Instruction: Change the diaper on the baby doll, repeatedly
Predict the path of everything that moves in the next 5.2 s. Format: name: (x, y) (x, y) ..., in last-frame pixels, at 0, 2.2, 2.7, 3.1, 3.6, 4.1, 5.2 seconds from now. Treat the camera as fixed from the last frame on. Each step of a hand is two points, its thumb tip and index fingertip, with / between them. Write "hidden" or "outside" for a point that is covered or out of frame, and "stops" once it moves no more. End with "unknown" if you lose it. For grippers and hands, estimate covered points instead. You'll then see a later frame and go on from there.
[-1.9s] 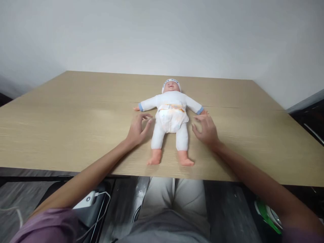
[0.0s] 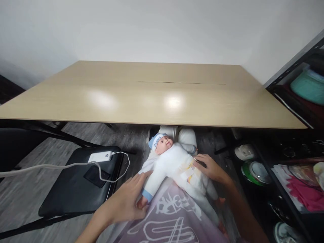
baby doll in white outfit: (182, 171) (179, 165) (177, 168) (176, 170) (175, 169) (174, 176) (176, 117)
white diaper with orange print: (194, 178) hidden hidden (188, 140) (188, 138) (193, 134) (193, 134)
left hand: (145, 201)/(154, 176) (209, 178)/(208, 166) (203, 188)/(205, 175) (200, 193)/(203, 179) (200, 195)/(206, 183) (146, 185)/(143, 179) (156, 111)/(150, 104)

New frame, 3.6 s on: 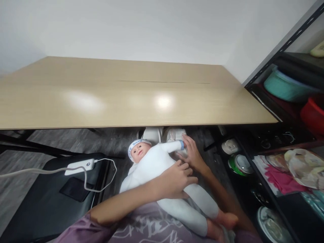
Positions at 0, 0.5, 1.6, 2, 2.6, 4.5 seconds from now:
baby doll in white outfit: (164, 173) (161, 181) (163, 122) (155, 97) (156, 84) (154, 74)
left hand: (189, 196)/(196, 183) (132, 194)/(128, 188) (141, 113)/(135, 106) (137, 93)/(130, 93) (139, 79)/(131, 77) (181, 144)/(176, 148)
right hand: (179, 153)/(181, 138) (165, 151)/(159, 146) (184, 112)/(186, 109) (173, 93)/(175, 91) (171, 80)/(174, 78) (180, 144)/(181, 146)

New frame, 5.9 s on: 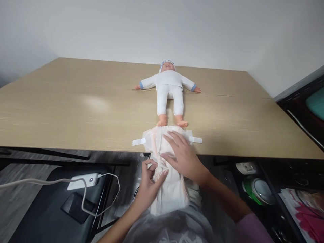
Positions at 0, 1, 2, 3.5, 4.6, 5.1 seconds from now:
baby doll in white outfit: (169, 86) (169, 86) (166, 76) (166, 86) (167, 101) (167, 101)
white diaper with orange print: (167, 165) (168, 146) (166, 110) (165, 107) (164, 94) (166, 90)
left hand: (165, 170)/(155, 166) (168, 119)/(178, 120) (174, 57)/(178, 57) (150, 113)/(158, 109) (156, 86)/(155, 91) (159, 77)/(160, 80)
right hand: (163, 153)/(164, 137) (159, 150)/(155, 134) (157, 97)/(158, 89) (186, 113)/(177, 114) (176, 90)/(176, 95) (174, 82)/(173, 83)

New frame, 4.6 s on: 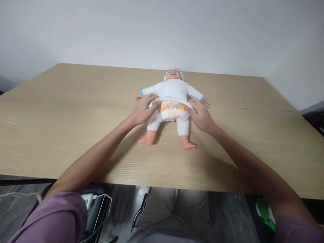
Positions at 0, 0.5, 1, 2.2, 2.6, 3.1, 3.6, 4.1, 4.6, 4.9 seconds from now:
white diaper with orange print: (171, 111) (173, 102) (173, 121) (175, 123) (175, 124) (173, 123) (170, 125) (172, 124) (171, 124) (175, 124)
left hand: (161, 102)/(160, 106) (165, 88)/(166, 90) (160, 100)/(161, 103) (192, 123)/(189, 110) (187, 120)/(188, 98) (152, 119)/(149, 117) (148, 113)/(140, 120) (164, 102)/(162, 108) (161, 113)/(157, 112) (170, 147)/(167, 148)
right hand: (186, 106)/(185, 110) (182, 92)/(181, 93) unknown

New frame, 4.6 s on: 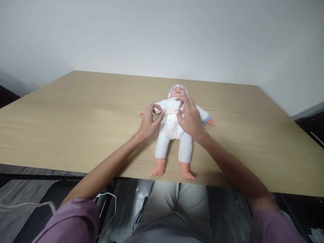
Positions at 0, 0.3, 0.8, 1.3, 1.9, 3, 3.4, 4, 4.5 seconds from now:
baby doll in white outfit: (175, 118) (175, 118) (175, 118) (175, 118) (175, 118) (175, 118) (175, 113) (187, 124) outside
white diaper with orange print: (173, 124) (177, 124) (177, 123) (176, 120) (175, 119) (175, 120) (175, 120) (193, 134) outside
left hand: (165, 114)/(162, 113) (173, 144)/(170, 145) (176, 136)/(168, 136) (173, 131)/(169, 131) (172, 130)/(166, 126) (169, 126)/(166, 124) (158, 112)/(154, 104) (162, 120)/(152, 117) outside
right hand: (181, 111)/(175, 103) (182, 143)/(183, 145) (180, 141)/(181, 141) (178, 138)/(176, 134) (179, 133)/(183, 128) (184, 129)/(185, 129) (194, 115)/(197, 109) (197, 115)/(198, 111) (214, 229)/(200, 213)

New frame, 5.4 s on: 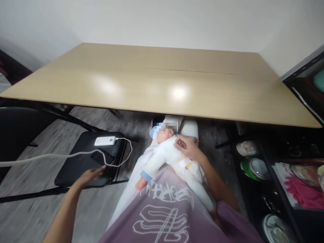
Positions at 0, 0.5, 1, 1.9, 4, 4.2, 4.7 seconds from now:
right hand: (174, 144)/(178, 146) (174, 144)/(178, 147) (175, 143)/(179, 146) (176, 142)/(179, 145) (183, 144)/(183, 145) (192, 148)/(190, 146) (194, 152)/(191, 148)

